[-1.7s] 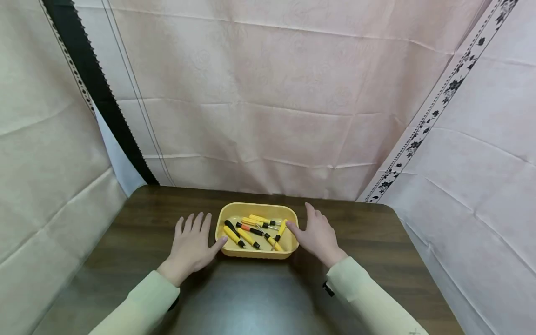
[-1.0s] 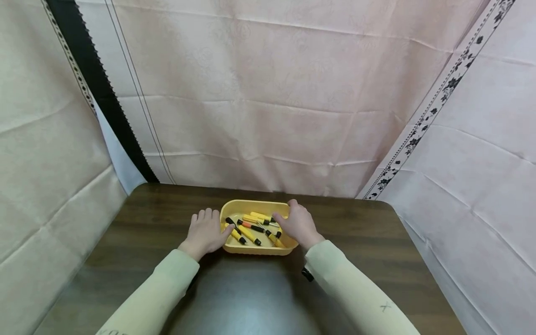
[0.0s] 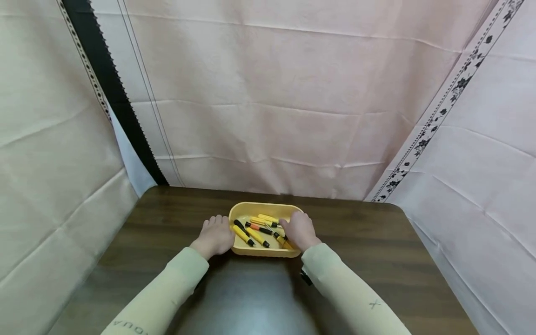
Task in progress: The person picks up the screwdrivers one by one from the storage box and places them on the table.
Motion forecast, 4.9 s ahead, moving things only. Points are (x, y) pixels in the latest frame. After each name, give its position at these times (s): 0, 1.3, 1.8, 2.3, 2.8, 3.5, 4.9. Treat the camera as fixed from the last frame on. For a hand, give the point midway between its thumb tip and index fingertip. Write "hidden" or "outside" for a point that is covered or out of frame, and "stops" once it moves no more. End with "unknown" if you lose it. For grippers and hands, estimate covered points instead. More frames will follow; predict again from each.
yellow screwdriver with black collar: hidden (287, 212) (310, 211) (323, 230) (320, 233) (320, 234) hidden
right hand: (282, 227) (284, 209) (308, 206) (320, 227) (318, 233) (318, 234) (286, 216)

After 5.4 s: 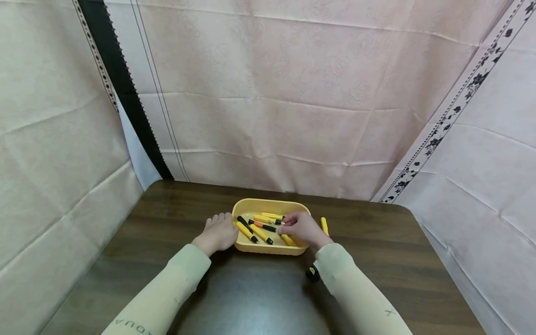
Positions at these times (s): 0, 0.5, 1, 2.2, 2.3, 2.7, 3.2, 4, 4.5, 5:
yellow screwdriver with black collar: (286, 238) (286, 238) (285, 239) (289, 223) (293, 221) (322, 220) (335, 233) (333, 239) stops
right hand: (279, 227) (279, 232) (279, 234) (285, 214) (290, 211) (319, 209) (331, 225) (329, 232) stops

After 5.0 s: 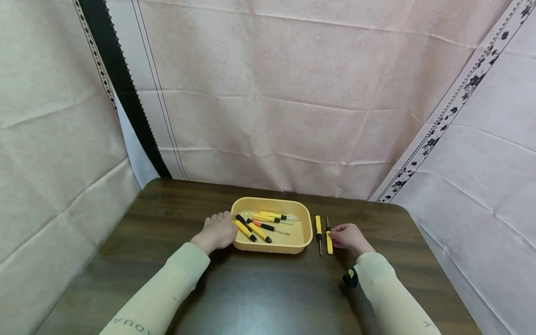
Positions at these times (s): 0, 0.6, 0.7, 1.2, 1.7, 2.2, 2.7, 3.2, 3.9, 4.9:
right hand: (328, 234) (328, 233) (328, 233) (327, 233) (325, 233) (325, 235) (327, 226) (311, 203) (275, 213) (262, 234)

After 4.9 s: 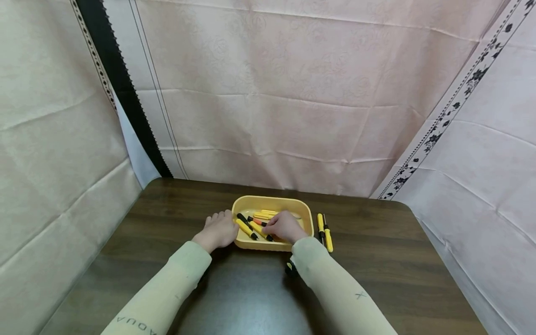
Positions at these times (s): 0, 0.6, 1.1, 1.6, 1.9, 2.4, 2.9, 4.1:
yellow screwdriver with black collar: (265, 234) (264, 234) (265, 234) (269, 227) (279, 212) (315, 206) (335, 221) (334, 233)
right hand: (263, 233) (262, 235) (262, 236) (266, 229) (276, 215) (311, 206) (332, 220) (333, 231)

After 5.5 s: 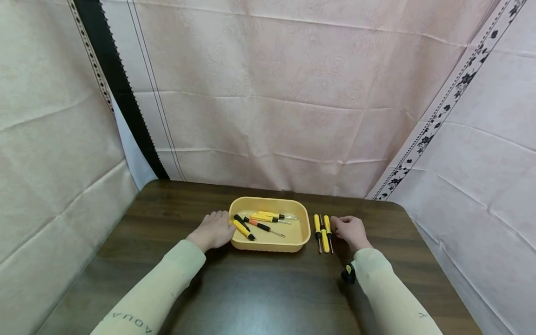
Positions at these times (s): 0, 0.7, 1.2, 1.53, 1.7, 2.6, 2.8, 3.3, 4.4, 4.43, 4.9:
black and orange screwdriver: (262, 226) (262, 226) (262, 226) (262, 226) (262, 226) (262, 226) (261, 226) (262, 224) (263, 219) (263, 217) (295, 200)
right hand: (332, 219) (303, 201) (279, 208) (266, 219) (263, 222) (259, 229) (259, 229) (260, 229) (261, 222) (262, 220) (293, 201)

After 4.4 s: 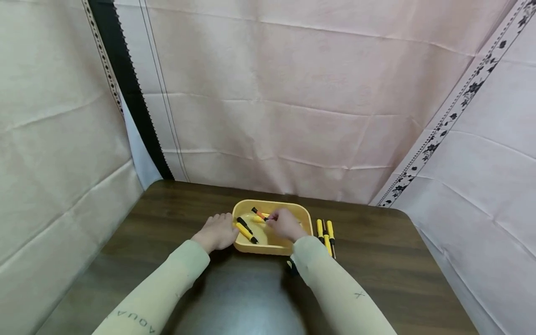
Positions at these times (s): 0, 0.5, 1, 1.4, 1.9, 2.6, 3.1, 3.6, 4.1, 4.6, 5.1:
black and orange screwdriver: (267, 220) (300, 204) (324, 212) (333, 220) (341, 230) (339, 234) (338, 237) stops
right hand: (266, 223) (298, 205) (323, 214) (332, 221) (338, 231) (336, 235) (335, 238) (334, 238) (334, 238) (336, 233) (322, 212)

